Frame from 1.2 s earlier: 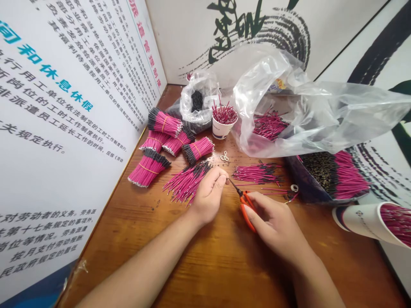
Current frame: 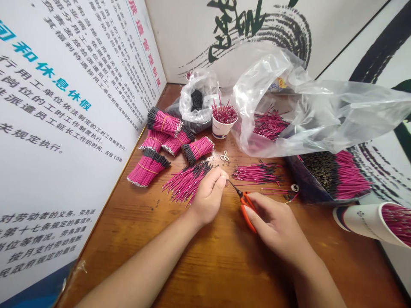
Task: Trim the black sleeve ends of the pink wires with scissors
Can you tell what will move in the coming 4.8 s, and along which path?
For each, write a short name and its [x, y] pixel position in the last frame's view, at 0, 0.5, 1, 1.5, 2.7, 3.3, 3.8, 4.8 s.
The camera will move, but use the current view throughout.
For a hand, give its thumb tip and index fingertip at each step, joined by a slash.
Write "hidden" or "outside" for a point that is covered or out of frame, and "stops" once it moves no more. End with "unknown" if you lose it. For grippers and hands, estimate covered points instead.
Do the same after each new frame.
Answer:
orange-handled scissors: [245, 200] [245, 199] [244, 199] [244, 200] [246, 200] [261, 188] [275, 183] [260, 184]
left hand: [226, 174]/[225, 187] [225, 175]/[225, 188] [225, 174]/[224, 188] [226, 173]/[224, 189] [226, 175]/[225, 190] [224, 175]/[225, 190] [218, 174]/[216, 181] [225, 194]/[225, 198]
right hand: [243, 208]/[241, 209] [245, 207]/[244, 210] [244, 208]/[243, 209] [244, 209]/[242, 209] [246, 209]/[244, 209] [258, 196]/[257, 193] [273, 191]/[270, 187] [264, 192]/[257, 182]

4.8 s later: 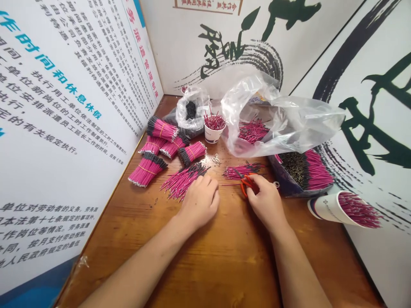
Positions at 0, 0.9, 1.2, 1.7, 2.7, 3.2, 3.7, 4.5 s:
orange-handled scissors: [246, 182] [243, 183] [244, 183] [247, 186] [248, 187] [238, 193] [239, 199] [236, 197]
pink wire with black sleeve: hidden hidden hidden hidden [236, 184] [231, 190] [225, 193] [226, 194]
left hand: [216, 191]/[216, 195] [220, 198]/[224, 200] [220, 198]/[223, 202] [219, 199]/[223, 202] [219, 198]/[222, 202] [222, 198]/[229, 194] [221, 193]/[223, 195] [223, 196]/[228, 197]
right hand: [249, 188]/[243, 181] [246, 188]/[242, 183] [246, 188]/[243, 186] [248, 190]/[246, 187] [249, 193]/[252, 195] [237, 198]/[240, 201] [226, 197]/[237, 205] [225, 198]/[230, 203]

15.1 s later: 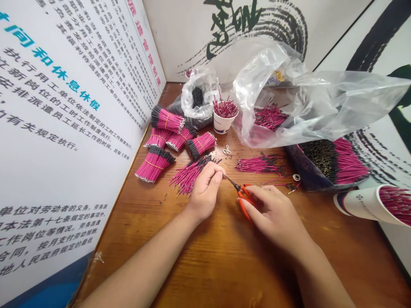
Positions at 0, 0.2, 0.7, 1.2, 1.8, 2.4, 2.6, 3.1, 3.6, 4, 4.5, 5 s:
orange-handled scissors: [241, 192] [241, 192] [244, 189] [243, 190] [243, 190] [247, 188] [249, 187] [267, 178] [262, 172] [259, 171] [261, 172] [266, 175]
pink wire with black sleeve: [222, 174] [222, 174] [222, 174] [222, 173] [222, 172] [232, 181] hidden hidden hidden hidden hidden hidden
left hand: [222, 170]/[224, 180] [222, 171]/[225, 179] [223, 171]/[225, 180] [221, 170]/[225, 179] [225, 173]/[226, 177] [235, 184]/[232, 191] [236, 187]/[234, 193] [235, 194]/[241, 196] [228, 188]/[235, 193] [228, 188]/[235, 193] [228, 188]/[234, 194] [228, 187]/[235, 190]
right hand: [243, 200]/[242, 200] [242, 200]/[240, 200] [244, 196]/[242, 199] [242, 197]/[242, 200] [242, 198]/[242, 199] [245, 196]/[245, 196] [248, 192]/[246, 191] [262, 181]/[265, 185] [260, 178]/[259, 176] [261, 179]/[257, 172] [263, 178]/[258, 172] [266, 180]/[262, 175]

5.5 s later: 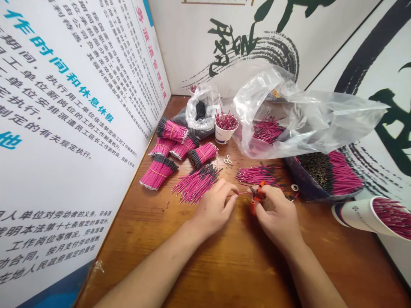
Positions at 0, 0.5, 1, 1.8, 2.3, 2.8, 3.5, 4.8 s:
orange-handled scissors: [258, 195] [270, 194] [266, 199] [255, 196] [247, 200] stops
pink wire with black sleeve: [245, 193] [246, 192] [247, 194] [234, 195] [224, 183] stops
left hand: [235, 196]/[239, 196] [231, 192]/[234, 194] [239, 199]/[244, 195] [236, 194]/[239, 197] [230, 186]/[229, 186] [230, 183]/[229, 185] [227, 182]/[229, 185] [226, 182]/[230, 186]
right hand: [255, 197]/[253, 200] [260, 192]/[261, 194] [256, 199]/[256, 199] [247, 197]/[250, 204] [243, 207]/[247, 211] [246, 206]/[246, 209] stops

